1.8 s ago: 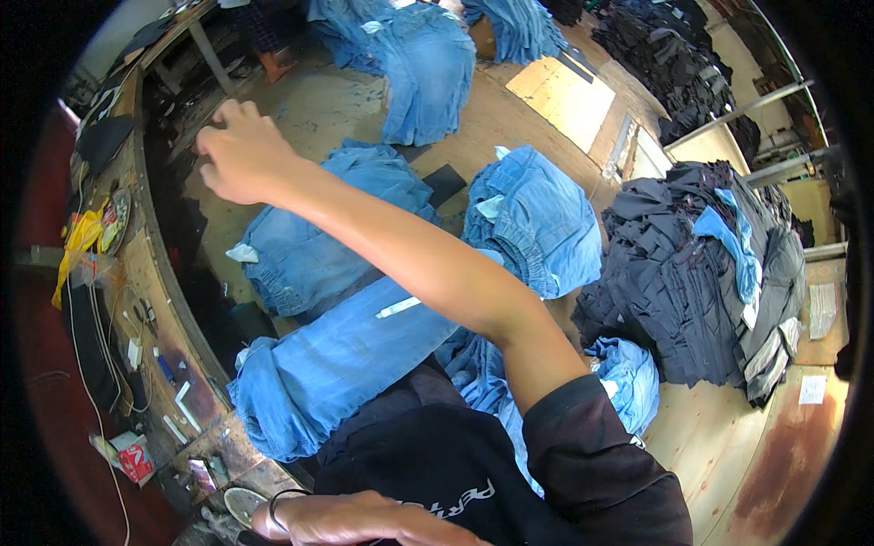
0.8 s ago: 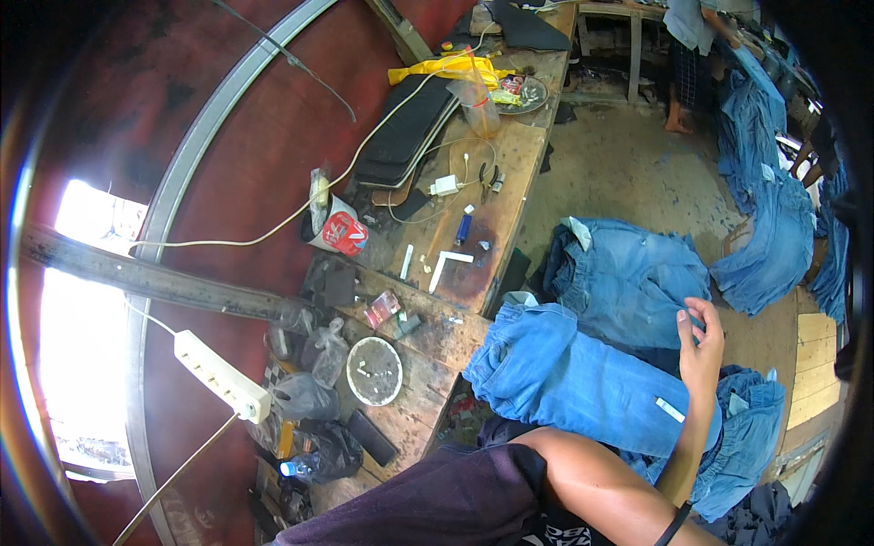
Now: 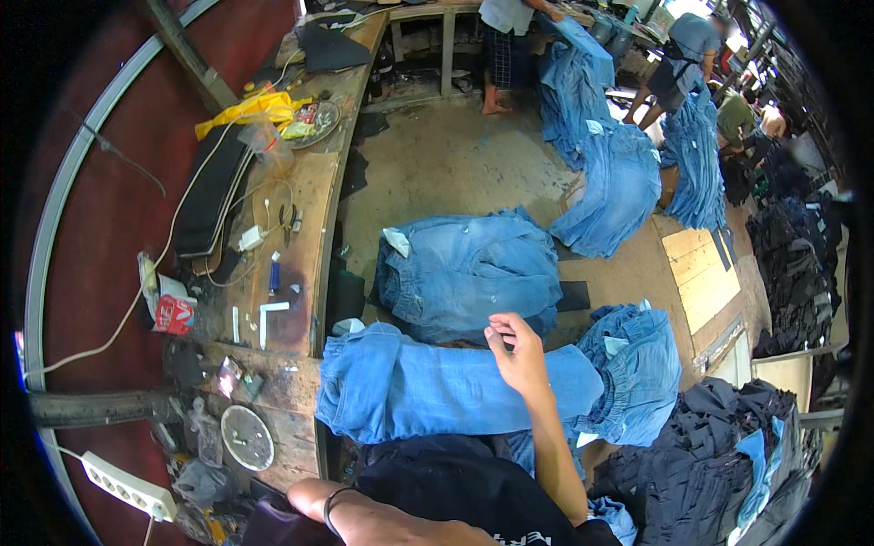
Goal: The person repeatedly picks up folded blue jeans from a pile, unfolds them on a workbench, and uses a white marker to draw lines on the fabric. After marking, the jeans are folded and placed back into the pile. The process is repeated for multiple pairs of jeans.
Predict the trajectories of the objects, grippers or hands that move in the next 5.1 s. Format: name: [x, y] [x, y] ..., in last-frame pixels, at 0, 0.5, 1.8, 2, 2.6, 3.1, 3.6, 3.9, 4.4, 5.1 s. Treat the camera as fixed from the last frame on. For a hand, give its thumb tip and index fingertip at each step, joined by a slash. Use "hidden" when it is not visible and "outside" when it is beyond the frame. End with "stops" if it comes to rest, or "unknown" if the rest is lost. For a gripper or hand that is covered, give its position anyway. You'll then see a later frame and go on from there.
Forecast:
light blue jeans: [451, 389] [451, 389] [451, 389] [452, 389] [458, 389] [467, 389] [475, 391] [472, 379] [466, 389] [485, 389]
white marker tool: [530, 383] [530, 383] [530, 383] [525, 382] [541, 369] [541, 369] [508, 332] [535, 329] [579, 323] [504, 407]
left hand: outside outside [469, 520]/[499, 449] [365, 376]/[336, 354] [399, 379]/[399, 371] [453, 381]/[446, 360] [447, 415]/[447, 412] [453, 401]/[449, 408] [421, 390]/[421, 396] [468, 402]/[473, 398]
right hand: [489, 329]/[493, 320] [478, 357]/[482, 348] [538, 376]/[547, 363] [530, 392]/[539, 375] [539, 373]/[543, 365] [538, 369]/[543, 361] [488, 341]/[498, 334] [370, 352]/[387, 329] [561, 315]/[560, 322] [489, 397]/[489, 421]

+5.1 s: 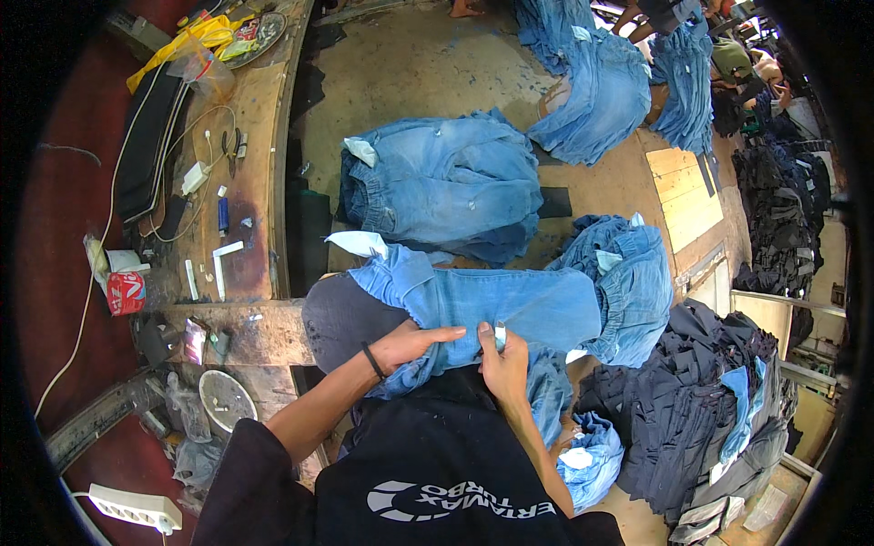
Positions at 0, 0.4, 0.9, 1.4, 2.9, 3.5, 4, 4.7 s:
white marker tool: [500, 336] [511, 332] [504, 327] [498, 327] [485, 329] [488, 323] [484, 331] [480, 323]
right hand: [481, 324]/[483, 351] [497, 321]/[496, 345] [478, 335]/[476, 339] [474, 336]/[475, 340] [463, 338]/[465, 345] [465, 329]/[466, 338] [462, 336]/[466, 345] [455, 332]/[463, 339]

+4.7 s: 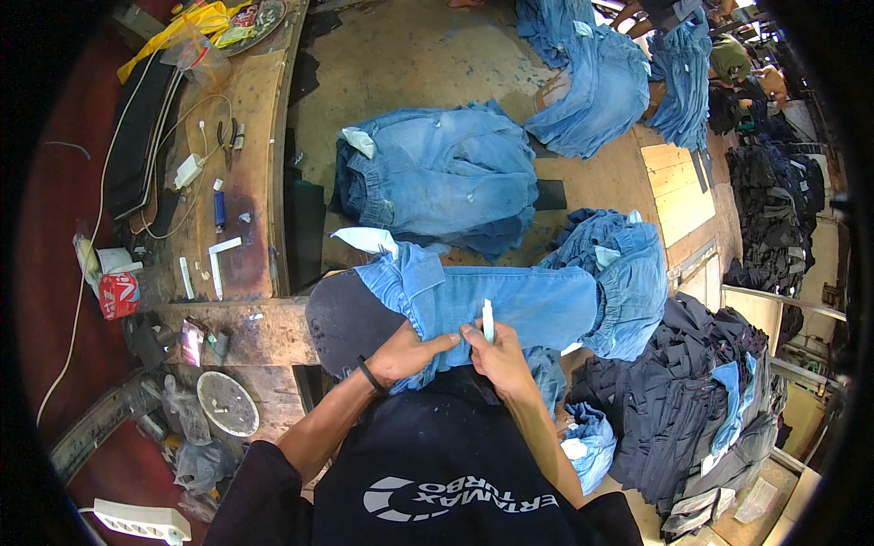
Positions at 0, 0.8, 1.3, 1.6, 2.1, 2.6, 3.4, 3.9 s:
white marker tool: [488, 321] [486, 320] [490, 338] [491, 340] [485, 338] [491, 333] stops
right hand: [463, 329]/[470, 336] [463, 326]/[470, 337] [464, 346]/[471, 359] [467, 345]/[474, 357] [459, 348]/[471, 361] [465, 337]/[480, 351] [462, 344]/[474, 355] [467, 338]/[479, 354]

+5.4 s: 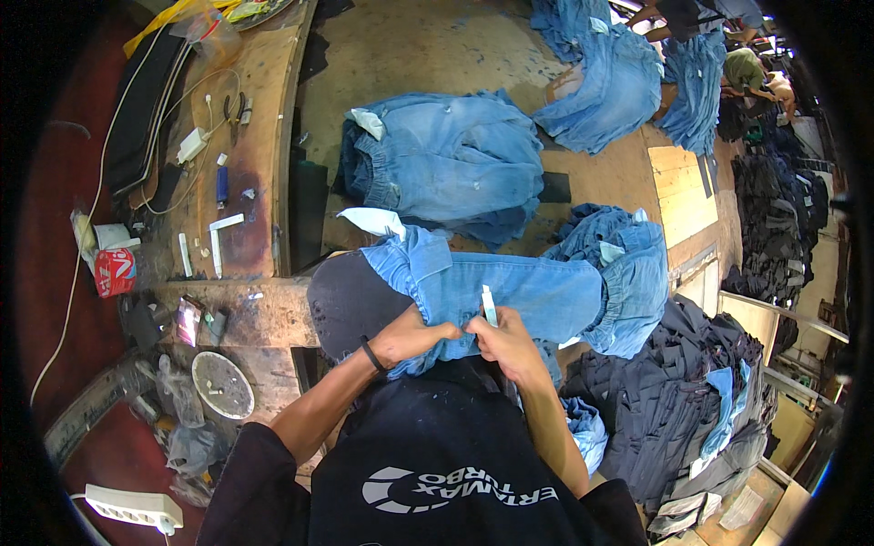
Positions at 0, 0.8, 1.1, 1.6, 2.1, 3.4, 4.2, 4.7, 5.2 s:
white marker tool: [489, 306] [488, 303] [492, 304] [495, 304] [503, 312] [511, 323] [495, 306] [499, 311] [496, 327]
right hand: [469, 322]/[475, 330] [469, 318]/[472, 326] [470, 315]/[477, 325] [471, 312]/[485, 321] [480, 320]/[485, 326] [490, 325]/[483, 331] [471, 309]/[472, 314] [477, 315]/[478, 322] [475, 331]/[476, 341]

